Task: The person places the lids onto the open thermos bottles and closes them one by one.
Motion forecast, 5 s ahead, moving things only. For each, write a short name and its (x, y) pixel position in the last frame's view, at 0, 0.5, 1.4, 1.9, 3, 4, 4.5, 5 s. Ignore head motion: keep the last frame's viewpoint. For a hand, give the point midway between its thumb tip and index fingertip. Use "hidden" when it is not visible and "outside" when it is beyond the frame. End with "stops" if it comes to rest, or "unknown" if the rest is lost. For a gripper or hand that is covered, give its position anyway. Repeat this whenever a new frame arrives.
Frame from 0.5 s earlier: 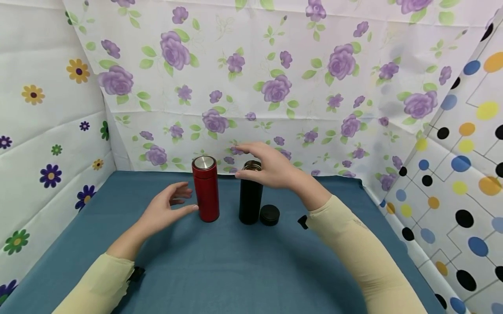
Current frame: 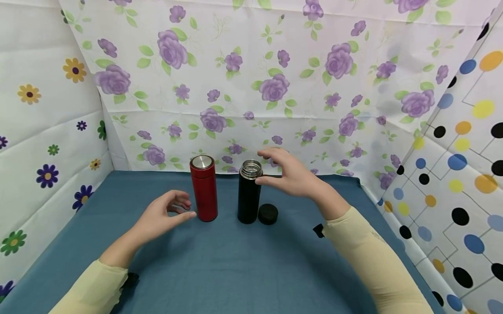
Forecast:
left hand: (191, 203) (207, 209) (233, 205) (238, 197) (246, 192) (250, 191) stops
right hand: (254, 167) (265, 176) (268, 192) (266, 198) (263, 208) (261, 211) stops

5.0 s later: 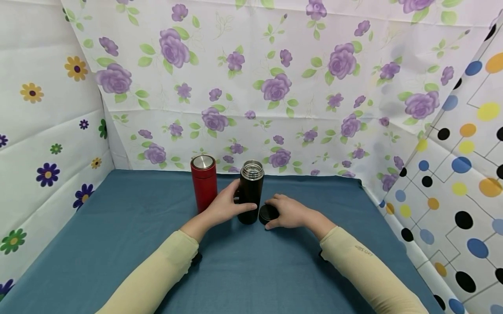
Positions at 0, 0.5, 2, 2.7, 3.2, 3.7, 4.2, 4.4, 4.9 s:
black thermos bottle: (251, 194) (251, 193) (250, 221) (252, 235) stops
black thermos lid: (269, 214) (269, 214) (276, 209) (280, 213) (283, 208) (281, 200) (279, 195) (277, 194) (270, 194)
left hand: (251, 191) (251, 191) (249, 219) (250, 232) (250, 233) unknown
right hand: (262, 213) (261, 213) (268, 209) (271, 213) (273, 210) (272, 202) (270, 197) (269, 193) (262, 194)

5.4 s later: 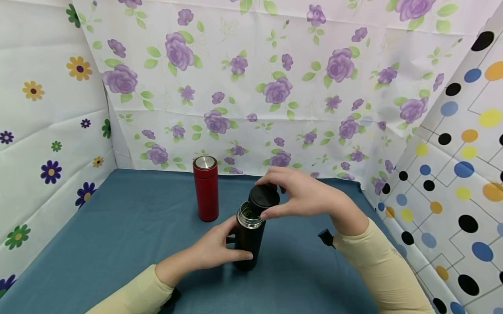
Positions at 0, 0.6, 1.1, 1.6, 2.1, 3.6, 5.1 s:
black thermos lid: (264, 199) (257, 202) (254, 204) (254, 205) (253, 205) stops
right hand: (256, 201) (250, 204) (247, 207) (247, 208) (246, 208) stops

